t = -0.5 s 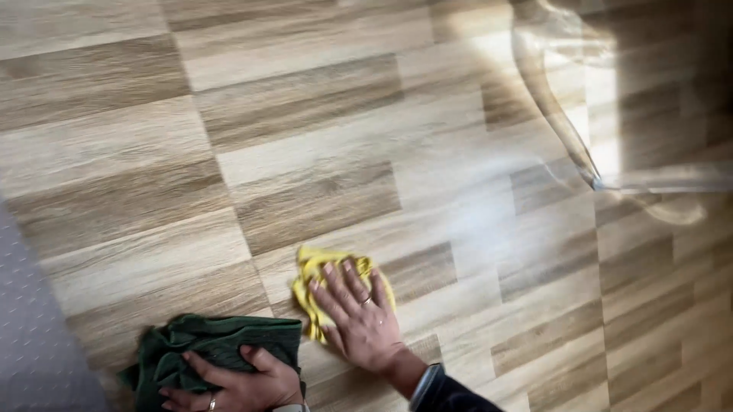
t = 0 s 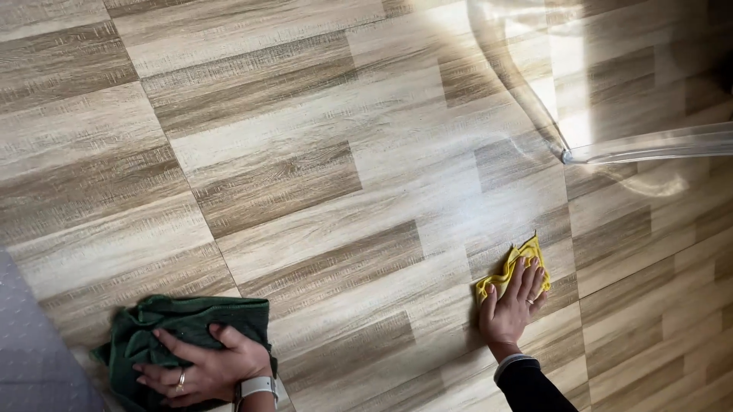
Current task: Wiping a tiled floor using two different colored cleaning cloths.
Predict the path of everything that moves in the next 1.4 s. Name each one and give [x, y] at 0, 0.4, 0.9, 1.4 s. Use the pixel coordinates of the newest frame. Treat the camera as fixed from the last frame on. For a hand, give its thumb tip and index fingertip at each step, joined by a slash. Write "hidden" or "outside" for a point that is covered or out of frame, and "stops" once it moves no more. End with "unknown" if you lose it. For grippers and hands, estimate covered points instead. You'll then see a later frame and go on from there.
dark green cleaning cloth: [187, 346] [195, 351] [442, 287] outside
left hand: [208, 324]/[155, 332] [216, 324]/[161, 332] [457, 307]/[468, 270] outside

